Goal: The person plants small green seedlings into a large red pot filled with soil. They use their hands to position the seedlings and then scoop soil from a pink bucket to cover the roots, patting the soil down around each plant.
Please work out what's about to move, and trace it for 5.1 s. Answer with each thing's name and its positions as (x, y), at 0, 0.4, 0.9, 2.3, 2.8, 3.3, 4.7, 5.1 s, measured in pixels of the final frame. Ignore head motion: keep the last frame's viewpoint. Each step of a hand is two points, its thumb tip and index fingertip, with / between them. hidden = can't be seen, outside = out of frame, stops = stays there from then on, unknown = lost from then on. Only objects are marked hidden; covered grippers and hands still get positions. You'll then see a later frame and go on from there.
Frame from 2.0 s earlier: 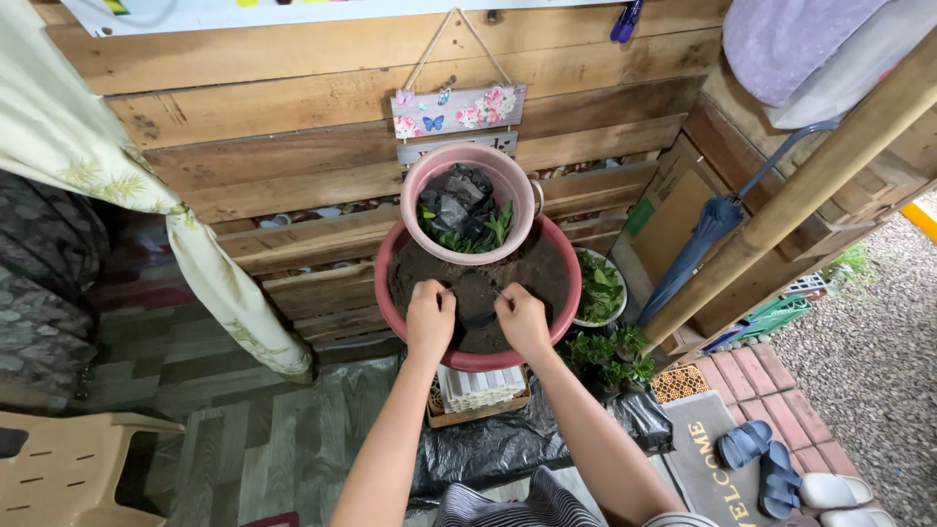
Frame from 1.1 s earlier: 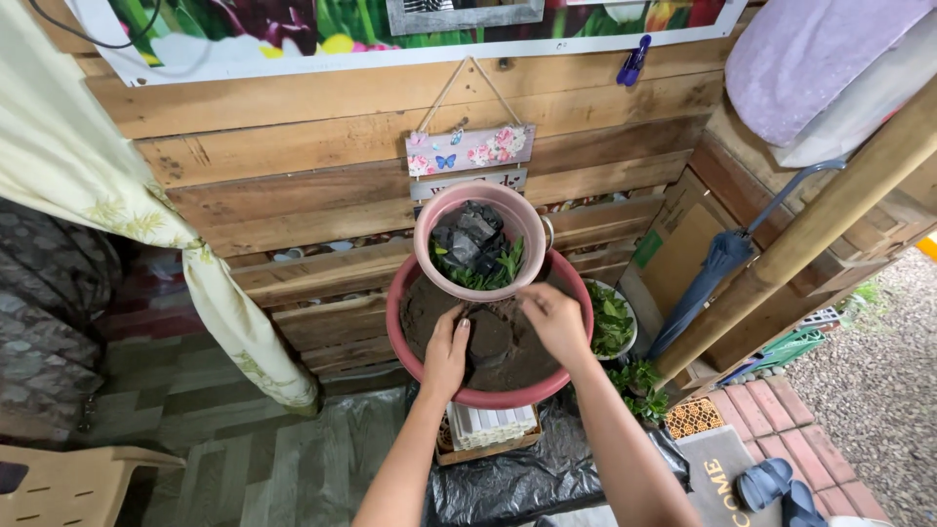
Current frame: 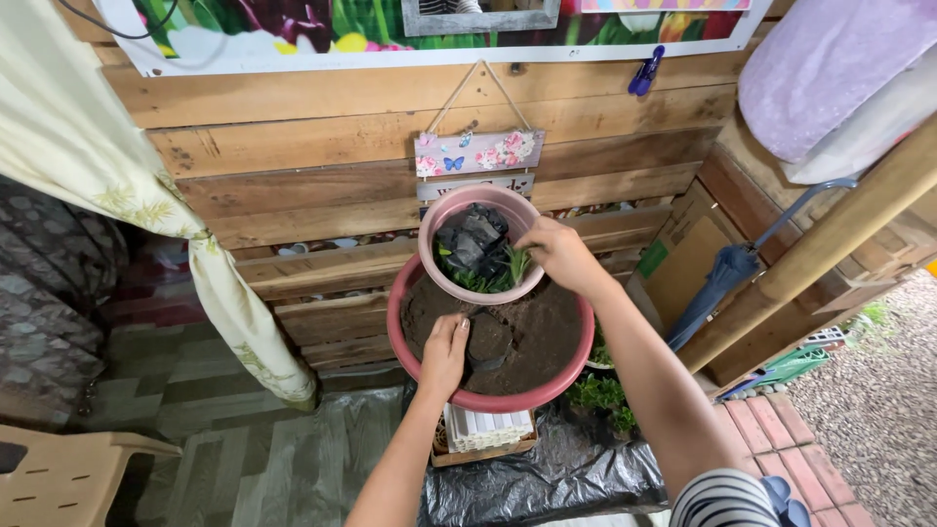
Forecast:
small green leafy seedling: (517, 262) (522, 315) (523, 326) (494, 327) stops
small black plastic nursery bag with soil: (486, 340) (501, 353) stops
left hand: (463, 324)/(464, 321) (478, 338)/(489, 338) (510, 350)/(508, 346) (486, 349)/(475, 323) (489, 346)/(479, 322) (486, 341)/(477, 319) (485, 342)/(481, 320) (476, 331)/(479, 319)
right hand: (534, 254)/(519, 246) (540, 317)/(533, 306) (552, 338)/(543, 320) (503, 334)/(510, 325) (503, 337)/(509, 328) (530, 344)/(521, 325) (526, 367)/(510, 344) (530, 364)/(509, 352)

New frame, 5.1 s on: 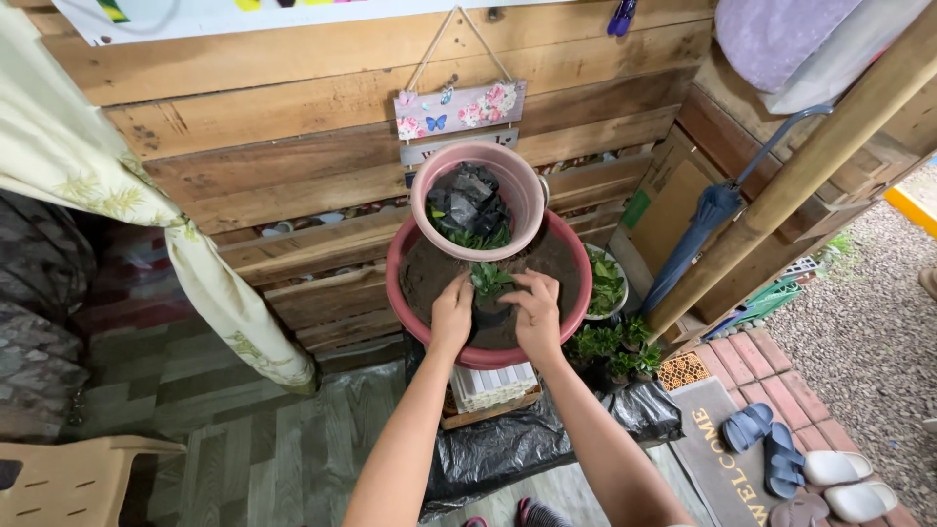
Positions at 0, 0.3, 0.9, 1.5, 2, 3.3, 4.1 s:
left hand: (468, 283)/(469, 271) (475, 286)/(474, 270) (480, 305)/(471, 266) (485, 294)/(469, 262) (482, 301)/(467, 267) (493, 289)/(470, 267) (484, 296)/(478, 282)
right hand: (524, 308)/(503, 298) (525, 310)/(504, 284) (540, 301)/(534, 265) (535, 313)/(522, 310) (530, 284)/(512, 275) (524, 290)/(511, 281) (530, 289)/(520, 278)

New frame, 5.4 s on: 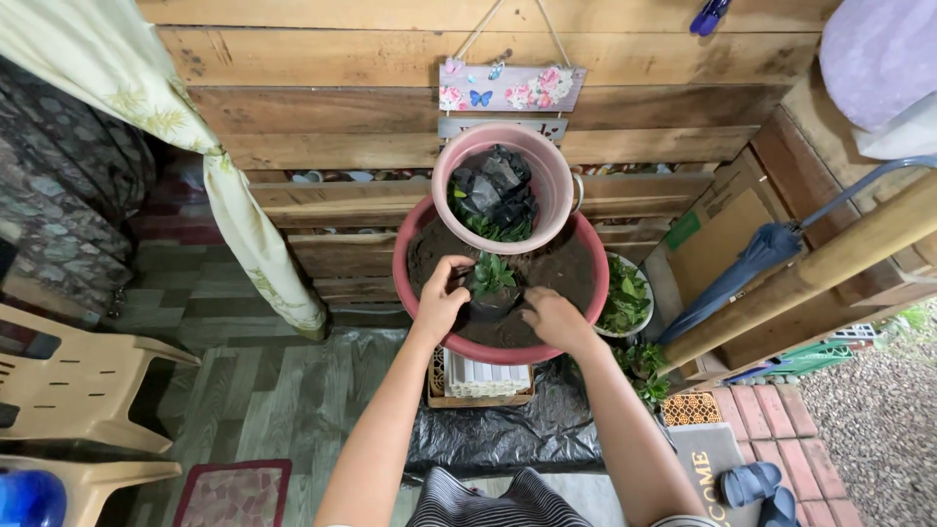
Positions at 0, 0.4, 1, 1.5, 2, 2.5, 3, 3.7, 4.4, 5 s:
left hand: (466, 295)/(471, 265) (470, 301)/(478, 270) (480, 300)/(480, 280) (482, 291)/(475, 278) (465, 296)/(465, 283) (488, 287)/(476, 278) (483, 273)/(478, 271) (481, 290)/(480, 264) (479, 293)/(476, 275) (482, 292)/(484, 274)
right hand: (525, 315)/(525, 293) (525, 331)/(514, 317) (505, 346)/(496, 339) (504, 354)/(481, 344) (534, 330)/(514, 320) (536, 312)/(526, 307) (485, 315)/(471, 301) (530, 298)/(516, 279) (507, 297)/(503, 286) (498, 300)/(499, 286)

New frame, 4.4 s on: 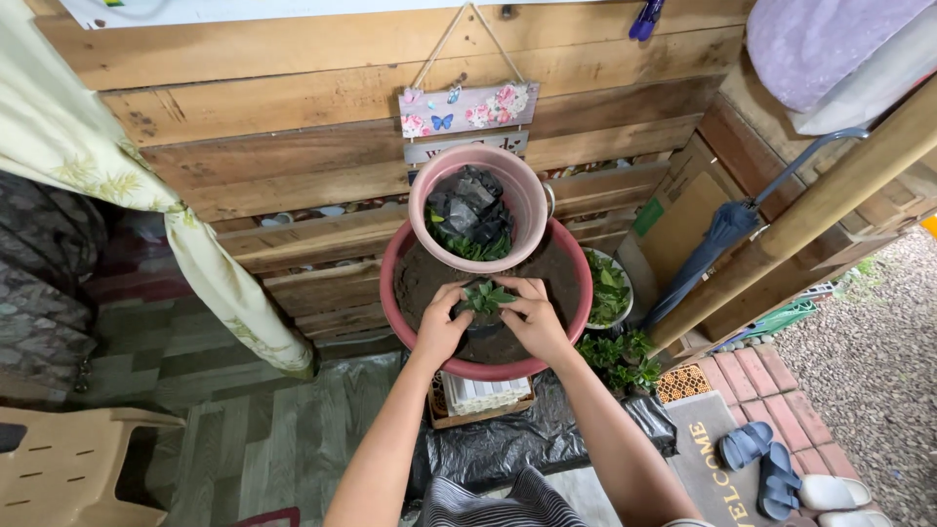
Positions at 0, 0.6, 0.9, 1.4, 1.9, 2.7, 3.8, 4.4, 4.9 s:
left hand: (472, 314)/(466, 298) (476, 313)/(475, 296) (475, 318)/(472, 305) (481, 320)/(477, 294) (484, 323)/(489, 302) (482, 328)/(490, 306) (505, 321)/(488, 295) (490, 303)/(483, 295) (494, 303)/(485, 295)
right hand: (501, 315)/(496, 305) (493, 319)/(491, 305) (494, 321)/(491, 305) (533, 302)/(518, 286) (522, 320)/(517, 304) (514, 304)/(483, 294) (523, 346)/(516, 325) (511, 310)/(502, 292) (526, 330)/(500, 310)

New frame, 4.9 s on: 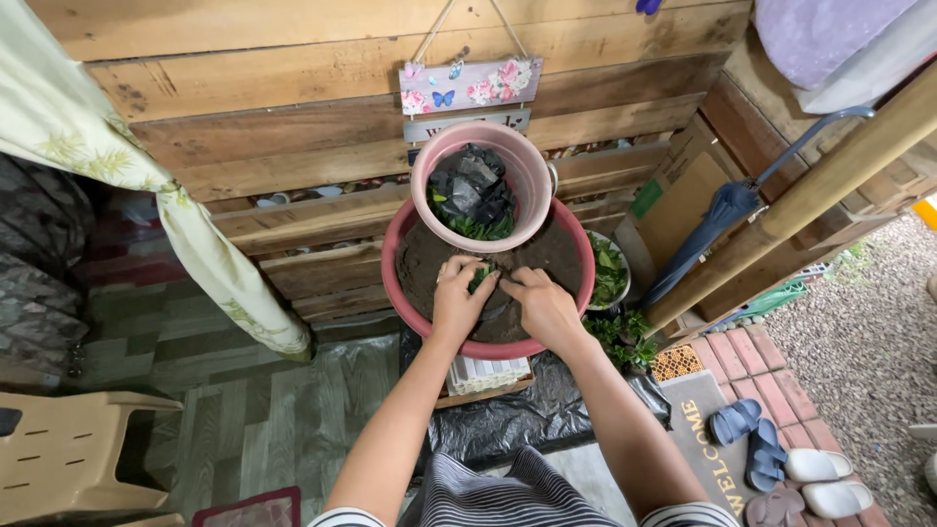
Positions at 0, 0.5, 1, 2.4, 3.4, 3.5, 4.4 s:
small green leafy seedling: (480, 275) (491, 273) (491, 273) (491, 273) (491, 273) (491, 273) (511, 283)
left hand: (496, 277)/(487, 269) (455, 283)/(447, 289) (467, 296)/(463, 302) (480, 296)/(467, 297) (475, 288)/(477, 271) (477, 290)/(477, 269) (499, 300)/(502, 277)
right hand: (528, 303)/(503, 284) (531, 297)/(508, 282) (529, 315)/(520, 296) (532, 299)/(515, 291) (534, 300)/(524, 297) (534, 308)/(520, 294) (509, 259)/(499, 251)

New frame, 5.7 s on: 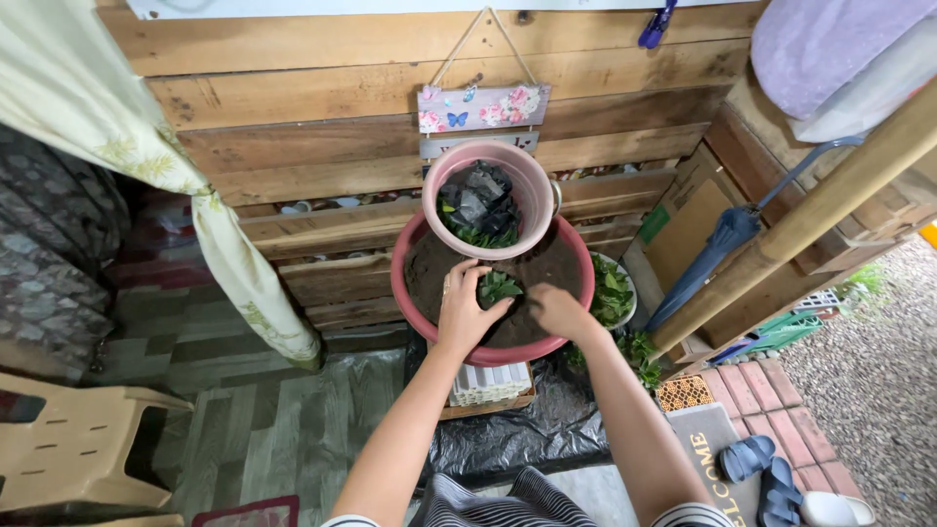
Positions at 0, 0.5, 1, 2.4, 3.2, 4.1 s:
small green leafy seedling: (498, 287) (481, 278) (482, 280) (495, 279) (488, 275) (481, 278)
small black plastic nursery bag with soil: (501, 299) (501, 299) (501, 299) (498, 298) (493, 299) (481, 303)
left hand: (508, 302)/(487, 272) (496, 279)/(486, 273) (496, 281)/(488, 276) (474, 294)/(461, 307) (456, 269)/(448, 254) (433, 255)/(477, 264)
right hand: (533, 310)/(527, 295) (528, 310)/(520, 306) (532, 302)/(509, 286) (523, 280)/(523, 291) (524, 263)/(499, 258) (506, 308)/(501, 319)

